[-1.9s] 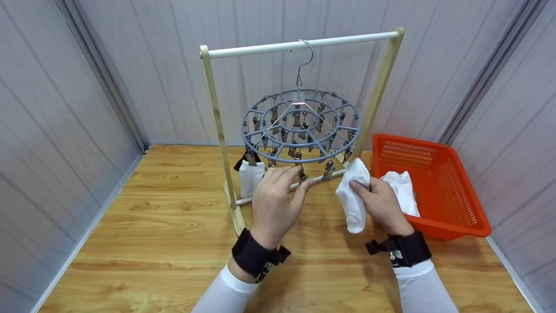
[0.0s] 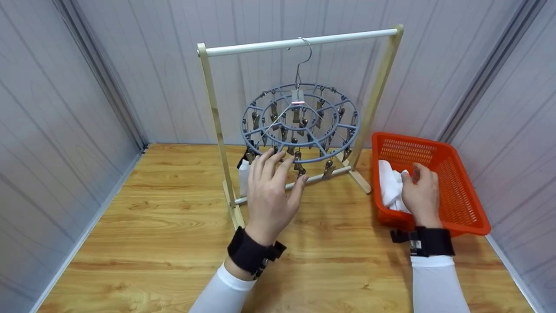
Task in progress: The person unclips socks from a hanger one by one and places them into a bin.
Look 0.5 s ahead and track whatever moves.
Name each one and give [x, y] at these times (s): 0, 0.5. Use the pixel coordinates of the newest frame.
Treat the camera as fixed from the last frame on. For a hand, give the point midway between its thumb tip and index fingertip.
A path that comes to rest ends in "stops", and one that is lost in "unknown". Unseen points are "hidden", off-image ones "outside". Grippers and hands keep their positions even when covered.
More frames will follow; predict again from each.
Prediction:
right hand: [408, 166] [389, 164]

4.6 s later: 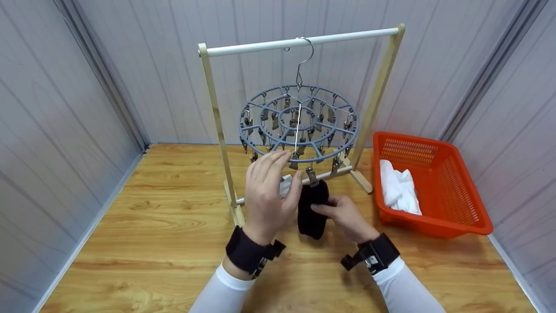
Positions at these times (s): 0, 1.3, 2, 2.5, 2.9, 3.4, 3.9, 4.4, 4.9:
black sock: [312, 210] [308, 215] [306, 214] [306, 214] [311, 214] [326, 212] [340, 203] [348, 199] [363, 188]
left hand: [294, 162] [304, 170] [308, 174] [307, 175] [307, 175] [306, 175] [304, 174] [296, 167] [292, 163]
right hand: [308, 204] [303, 210] [301, 210] [305, 207] [309, 205] [321, 205] [336, 194] [344, 189] [362, 178]

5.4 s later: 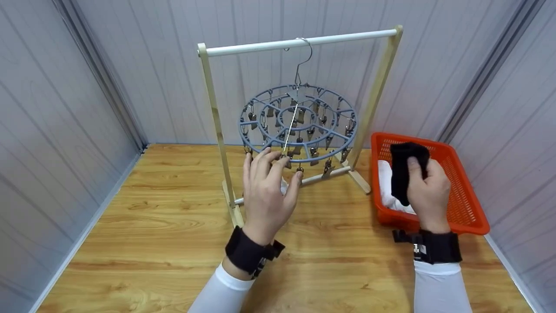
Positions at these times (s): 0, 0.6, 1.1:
black sock: [404, 171] [397, 182] [390, 187]

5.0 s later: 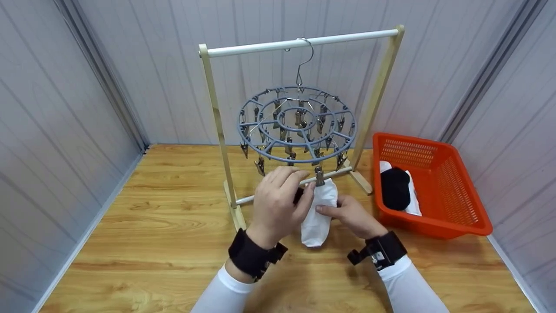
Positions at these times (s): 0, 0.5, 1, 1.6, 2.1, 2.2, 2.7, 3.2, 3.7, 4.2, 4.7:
white sock: [318, 214] [316, 218] [312, 220] [311, 220] [311, 220] [311, 220] [311, 220] [314, 221] [327, 216] [340, 206] [356, 196]
left hand: [309, 177] [311, 178] [306, 173] [307, 174] [308, 176] [309, 177] [310, 178] [309, 178] [308, 177] [309, 175] [299, 166]
right hand: [313, 206] [311, 211] [309, 215] [307, 216] [308, 215] [308, 215] [308, 215] [311, 221] [323, 214] [335, 203] [353, 192]

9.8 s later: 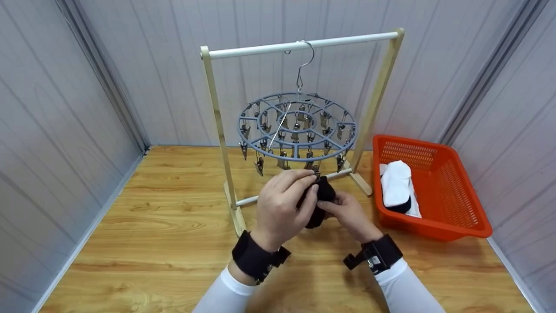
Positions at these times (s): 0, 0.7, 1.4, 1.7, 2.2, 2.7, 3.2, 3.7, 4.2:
black sock: [321, 200] [312, 213] [308, 215] [307, 215] [312, 214] [317, 214] [324, 211] [338, 202] [363, 191]
left hand: [314, 180] [302, 172] [299, 171] [300, 173] [302, 175] [301, 175] [299, 173] [303, 174] [297, 166]
right hand: [313, 197] [309, 205] [305, 203] [305, 205] [310, 205] [314, 203] [322, 200] [336, 190] [360, 176]

